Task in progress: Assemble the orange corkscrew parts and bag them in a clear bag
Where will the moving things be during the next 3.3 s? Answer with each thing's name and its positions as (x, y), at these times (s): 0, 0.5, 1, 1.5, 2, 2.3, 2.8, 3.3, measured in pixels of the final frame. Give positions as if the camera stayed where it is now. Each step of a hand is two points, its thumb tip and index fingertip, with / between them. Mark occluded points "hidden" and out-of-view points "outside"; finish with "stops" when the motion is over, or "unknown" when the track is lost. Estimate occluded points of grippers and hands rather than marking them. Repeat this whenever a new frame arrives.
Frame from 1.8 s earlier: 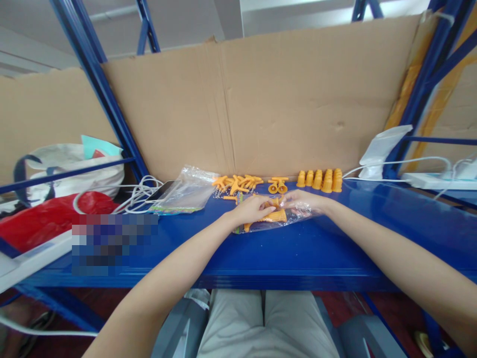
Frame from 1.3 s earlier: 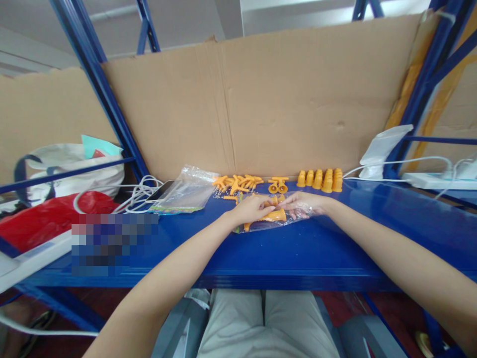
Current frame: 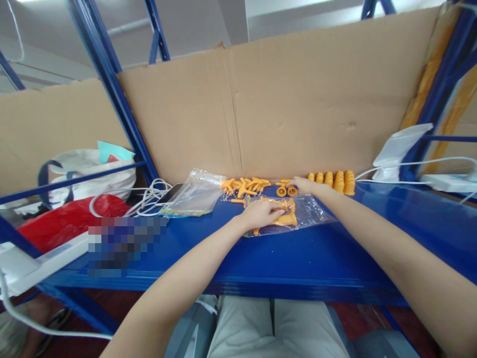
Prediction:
clear plastic bag with orange corkscrews: (291, 215) (289, 212) (290, 210) (289, 211) (286, 211) (284, 214) (281, 215) (278, 216)
assembled orange corkscrew: (292, 189) (304, 164) (308, 182) (314, 204) (309, 207) (302, 213) (297, 211) (295, 213)
left hand: (282, 211)/(285, 210) (282, 210)/(284, 209) (279, 209)/(282, 206) (279, 209)/(282, 205) (278, 206)/(281, 204) (278, 205)/(283, 204) (277, 200)/(278, 201) (260, 201)/(253, 217)
right hand: (292, 195)/(284, 189) (303, 174)/(300, 168) unknown

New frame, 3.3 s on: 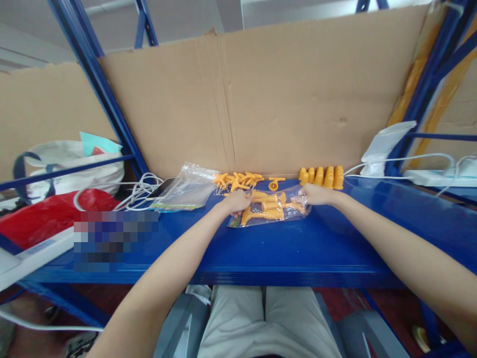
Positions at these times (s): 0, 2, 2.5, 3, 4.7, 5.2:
clear plastic bag with orange corkscrews: (270, 210) (279, 206) (281, 203) (280, 203) (274, 202) (272, 202)
assembled orange corkscrew: (274, 185) (276, 185) (308, 175) (301, 194) (281, 196) hidden
left hand: (252, 196)/(246, 211) (264, 197)/(263, 204) (265, 197)/(263, 203) (261, 193)/(261, 199) (261, 192)/(256, 190) unknown
right hand: (290, 202)/(303, 204) (280, 188)/(274, 183) (310, 179)/(304, 176) (305, 202)/(310, 198) (284, 195)/(294, 197) (281, 193)/(290, 198)

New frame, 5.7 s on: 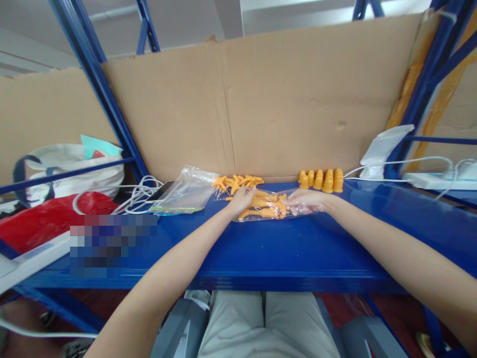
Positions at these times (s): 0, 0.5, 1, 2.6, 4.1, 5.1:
clear plastic bag with orange corkscrews: (273, 206) (271, 205) (274, 208) (274, 218) (276, 218) (276, 214)
left hand: (256, 188)/(256, 193) (256, 188)/(257, 194) (262, 188)/(265, 194) (262, 186)/(260, 189) (256, 198)/(259, 193) (254, 196)/(257, 201)
right hand: (278, 205)/(288, 207) (290, 186)/(296, 199) (294, 187)/(296, 190) (291, 192)/(292, 192) (292, 199)/(289, 194) (296, 194)/(294, 200)

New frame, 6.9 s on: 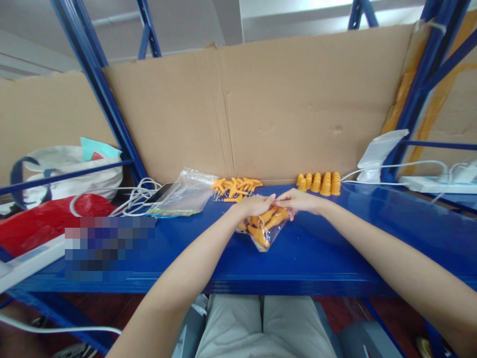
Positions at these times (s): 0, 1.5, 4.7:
clear plastic bag with orange corkscrews: (265, 225) (273, 223) (395, 195)
left hand: (275, 196)/(274, 203) (272, 183)/(270, 201) (265, 203)/(267, 197)
right hand: (272, 204)/(271, 210) (273, 199)/(269, 203) (348, 174)/(347, 173)

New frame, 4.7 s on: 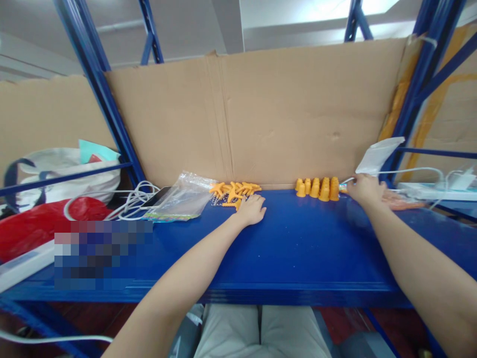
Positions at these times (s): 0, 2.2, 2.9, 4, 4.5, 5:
clear plastic bag with orange corkscrews: (394, 202) (381, 198) stops
orange T-handle with metal screw: (231, 205) (269, 204) (263, 204) (264, 206) (264, 199) (263, 200)
orange corkscrew sleeve: (301, 190) hidden (294, 198) (286, 202) (283, 197) (283, 199)
left hand: (264, 208)/(266, 201) (261, 211)/(268, 212) (262, 206)/(256, 208) (260, 210)/(258, 208) (262, 203)/(263, 198) (261, 204)/(262, 199)

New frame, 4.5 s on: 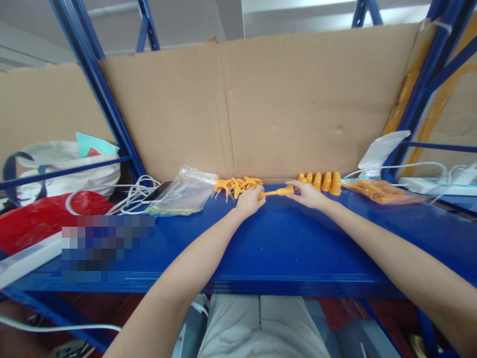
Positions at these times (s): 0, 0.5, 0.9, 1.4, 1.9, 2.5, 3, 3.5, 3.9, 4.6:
right hand: (286, 194)/(282, 184) (286, 197)/(282, 184) (285, 197)/(284, 190) (285, 187)/(287, 194) (283, 193)/(287, 197) (284, 192)/(283, 191) (284, 195)/(283, 191) (283, 194)/(283, 194) (282, 187)/(288, 200) (284, 195)/(285, 193)

